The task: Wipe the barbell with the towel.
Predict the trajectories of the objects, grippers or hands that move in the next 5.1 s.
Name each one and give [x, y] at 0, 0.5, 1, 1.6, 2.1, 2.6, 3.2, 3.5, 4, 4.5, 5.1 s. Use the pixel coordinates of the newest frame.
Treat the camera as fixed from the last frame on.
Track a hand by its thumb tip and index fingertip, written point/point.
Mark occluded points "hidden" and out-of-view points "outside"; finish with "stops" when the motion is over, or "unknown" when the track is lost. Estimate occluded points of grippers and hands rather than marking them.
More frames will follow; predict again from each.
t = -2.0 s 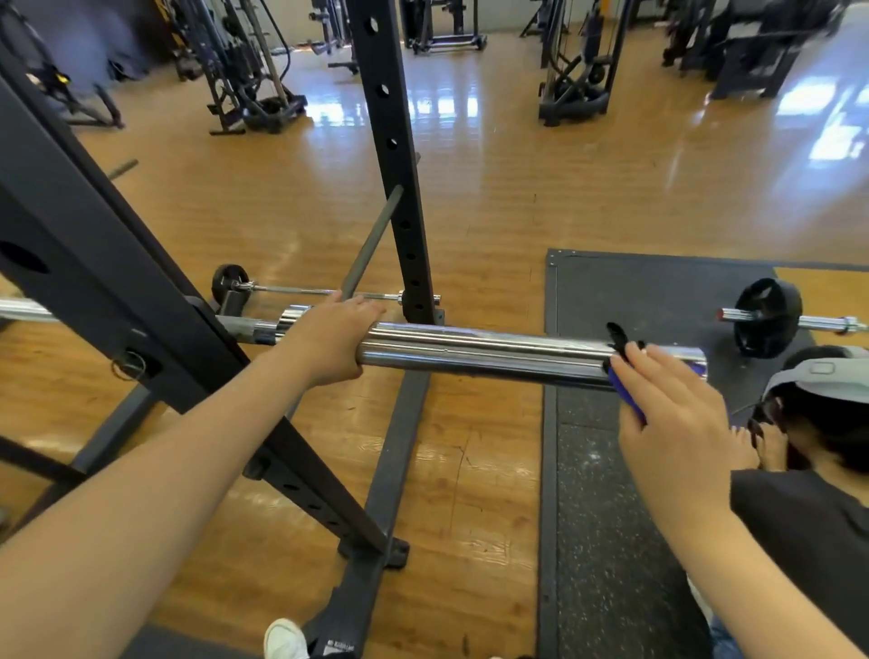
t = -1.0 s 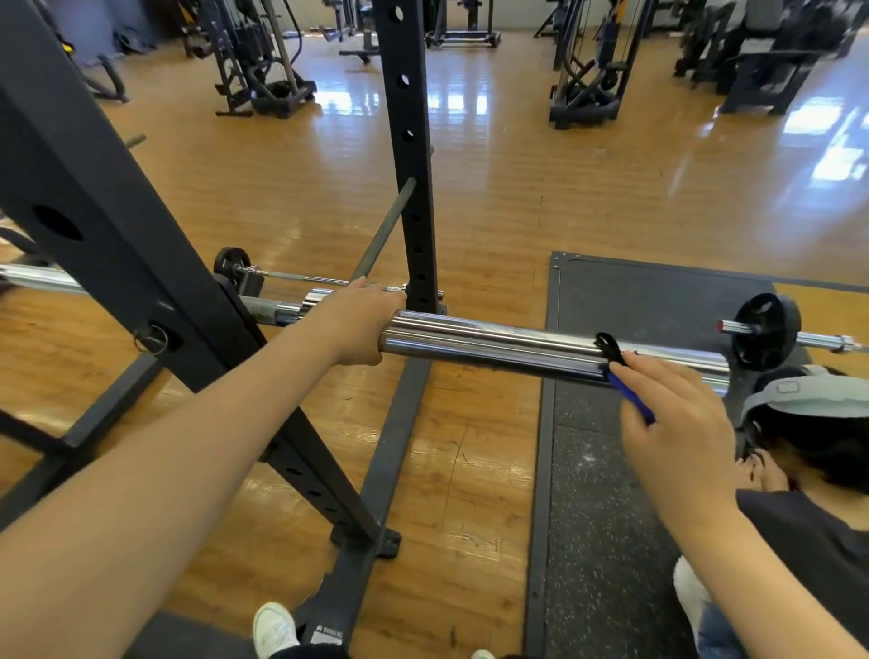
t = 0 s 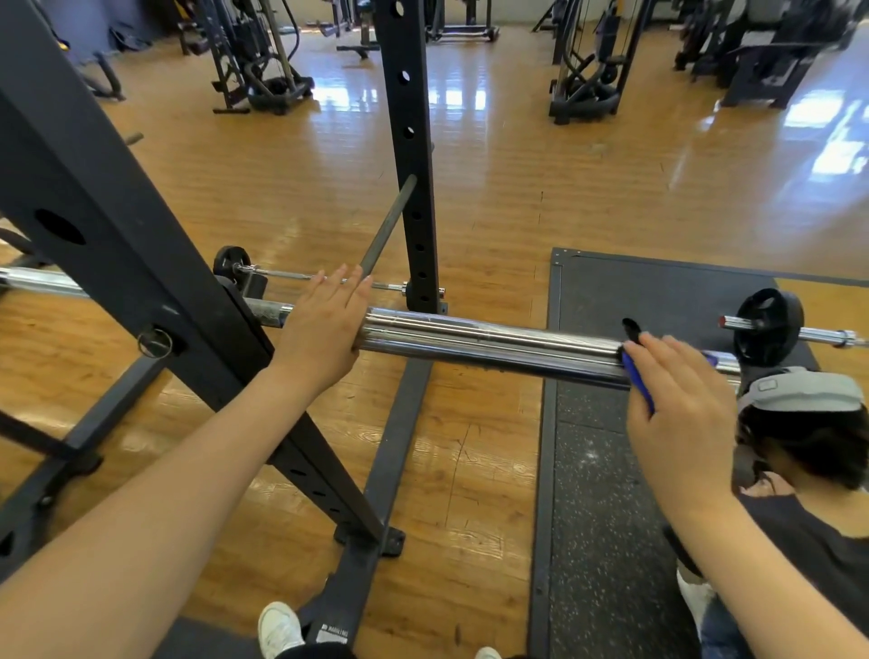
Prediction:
blue towel with black trim: [639, 372] [638, 400] [644, 412] [652, 379] [644, 385] [646, 398] [647, 377] [640, 387] [641, 379] [639, 367] [631, 374]
left hand: [346, 341]/[362, 278] [355, 331]/[367, 264] [355, 334]/[375, 267] [329, 364]/[325, 280] [328, 364]/[331, 281] [335, 351]/[349, 262] [339, 355]/[359, 261] [332, 359]/[339, 266] [344, 347]/[340, 257] [337, 375]/[326, 281] [343, 346]/[345, 263]
right hand: [643, 383]/[639, 346] [645, 420]/[633, 380] [661, 430]/[642, 390] [661, 395]/[650, 358] [660, 409]/[644, 373] [664, 425]/[649, 386] [660, 395]/[647, 359] [651, 405]/[647, 374] [642, 388]/[639, 358] [655, 395]/[639, 365] [653, 397]/[635, 371]

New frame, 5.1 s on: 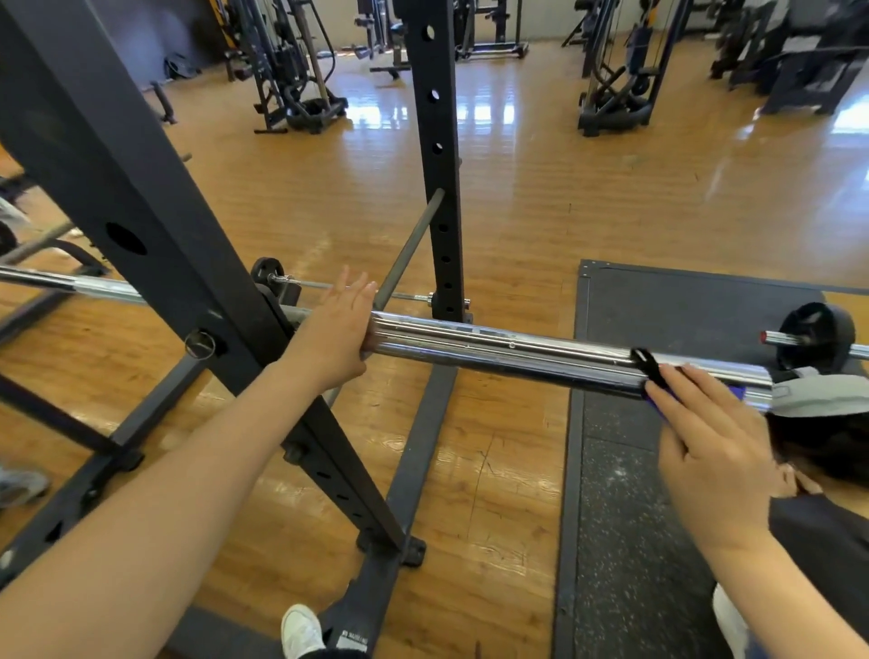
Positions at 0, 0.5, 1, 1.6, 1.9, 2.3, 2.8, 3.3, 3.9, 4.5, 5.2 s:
blue towel with black trim: [654, 383] [662, 355] [649, 372] [638, 384] [639, 368] [673, 361] [654, 361] [634, 378] [645, 362] [650, 378] [648, 382]
left hand: [369, 351]/[373, 272] [368, 354]/[373, 275] [362, 364]/[381, 275] [359, 359]/[342, 287] [362, 358]/[365, 295] [363, 357]/[357, 272] [364, 350]/[367, 287] [356, 358]/[351, 287] [357, 356]/[374, 272] [354, 363]/[358, 289] [364, 356]/[374, 286]
right hand: [676, 407]/[659, 380] [670, 383]/[659, 355] [657, 382]/[644, 357] [643, 402]/[629, 373] [648, 386]/[634, 360] [676, 380]/[662, 354] [645, 384]/[625, 359] [646, 408]/[622, 381] [653, 375]/[641, 343] [647, 381]/[651, 343] [645, 379]/[645, 352]

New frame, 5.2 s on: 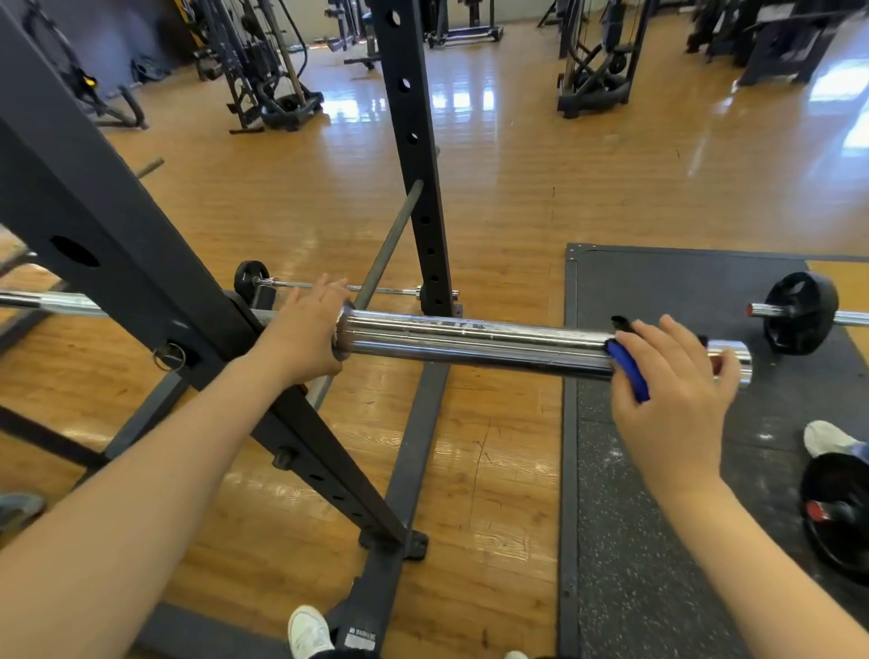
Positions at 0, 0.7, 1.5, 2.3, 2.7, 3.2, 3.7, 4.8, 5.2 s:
blue towel with black trim: [629, 365] [626, 385] [632, 379] [621, 369] [614, 363] [622, 358] [628, 379] [595, 355] [625, 368]
left hand: [345, 356]/[350, 284] [342, 362]/[357, 294] [341, 368]/[357, 305] [349, 367]/[345, 284] [351, 354]/[364, 271] [347, 356]/[357, 267] [339, 355]/[335, 277] [351, 358]/[350, 268] [351, 360]/[349, 266]
right hand: [625, 362]/[625, 335] [626, 388]/[634, 348] [633, 375]/[625, 341] [613, 363]/[614, 331] [614, 355]/[607, 323] [621, 353]/[619, 319] [646, 379]/[627, 336] [611, 370]/[600, 322] [639, 366]/[621, 329]

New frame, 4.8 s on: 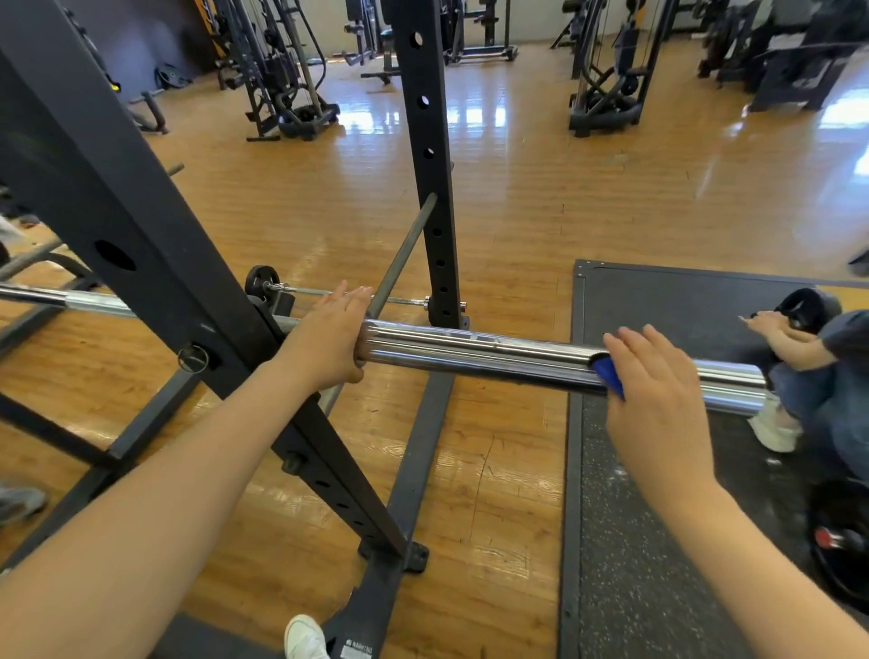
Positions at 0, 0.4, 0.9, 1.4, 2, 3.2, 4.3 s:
blue towel with black trim: [608, 372] [640, 387] [601, 381] [615, 386] [611, 383] [632, 400] [641, 392]
left hand: [366, 366]/[369, 279] [366, 368]/[369, 277] [352, 370]/[347, 305] [356, 367]/[362, 293] [353, 379]/[347, 309] [358, 370]/[366, 317] [361, 367]/[366, 306]
right hand: [624, 388]/[615, 341] [653, 386]/[636, 348] [617, 387]/[603, 355] [629, 394]/[622, 355] [614, 389]/[611, 353] [638, 407]/[625, 375] [635, 395]/[645, 358]

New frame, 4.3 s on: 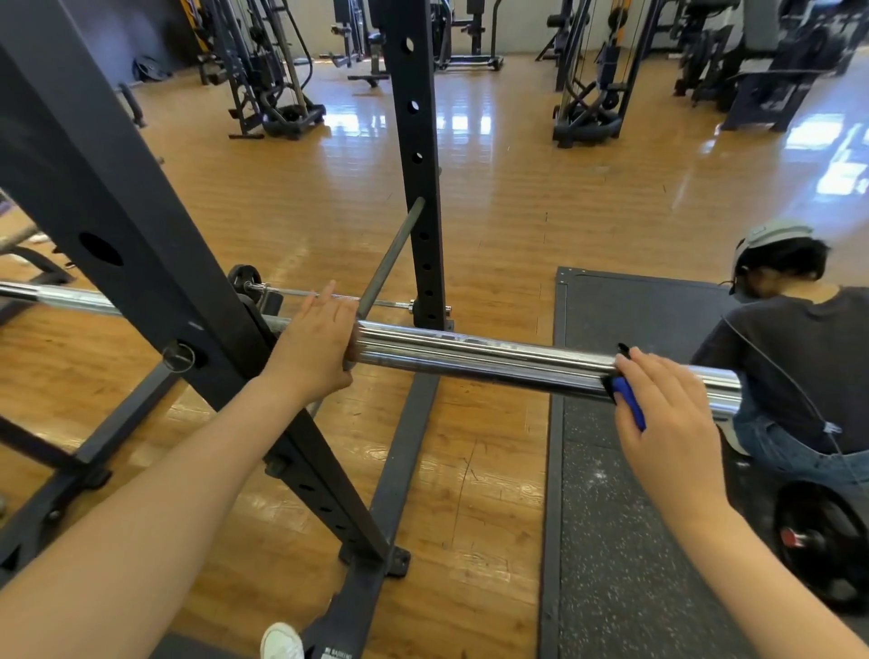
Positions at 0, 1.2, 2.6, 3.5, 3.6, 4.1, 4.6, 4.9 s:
blue towel with black trim: [626, 395] [600, 379] [594, 395] [600, 383] [592, 398] [586, 396] [589, 412] [593, 393]
left hand: [351, 369]/[357, 307] [345, 368]/[353, 318] [341, 379]/[345, 298] [343, 381]/[340, 297] [345, 374]/[343, 291] [343, 362]/[369, 268] [338, 382]/[335, 305] [344, 365]/[355, 286]
right hand: [620, 398]/[630, 362] [607, 419]/[618, 350] [601, 394]/[597, 368] [611, 383]/[605, 353] [603, 398]/[595, 365] [603, 389]/[588, 367] [599, 409]/[580, 386] [607, 387]/[583, 367]

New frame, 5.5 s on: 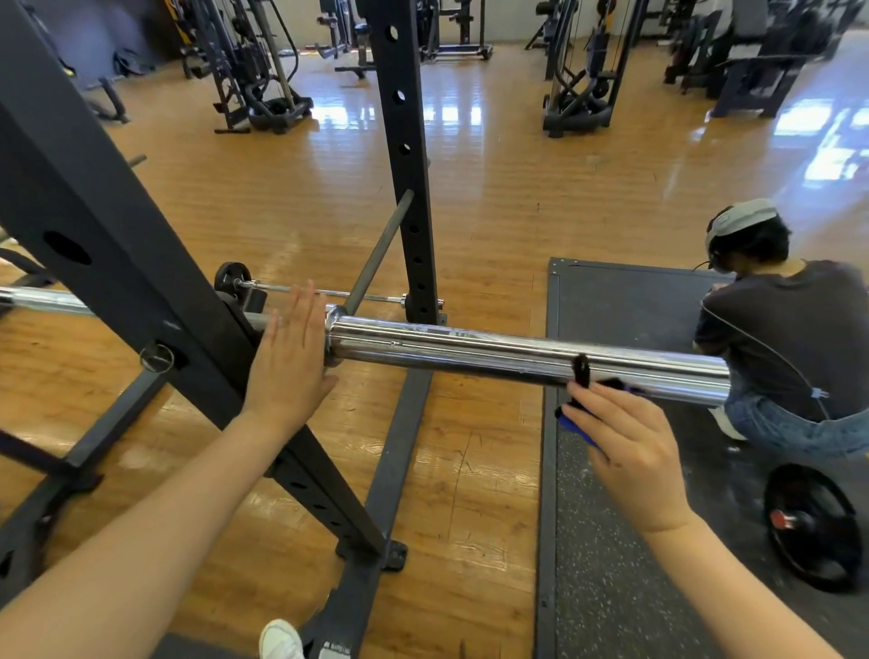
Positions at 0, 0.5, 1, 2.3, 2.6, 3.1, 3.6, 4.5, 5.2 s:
blue towel with black trim: [576, 413] [579, 417] [608, 407] [542, 347] [540, 406] [544, 391] [540, 377] [552, 380] [535, 369]
left hand: [328, 392]/[312, 301] [333, 362]/[344, 279] [328, 388]/[326, 296] [333, 365]/[334, 272] [328, 378]/[326, 298] [339, 361]/[345, 267] [328, 364]/[327, 287] [328, 371]/[324, 300] [331, 380]/[327, 297]
right hand: [583, 408]/[569, 397] [592, 416]/[567, 396] [629, 399]/[606, 379] [535, 352]/[542, 322] [551, 409]/[537, 380] [568, 391]/[546, 367] [565, 384]/[548, 349] [554, 373]/[548, 342] [540, 367]/[531, 338]

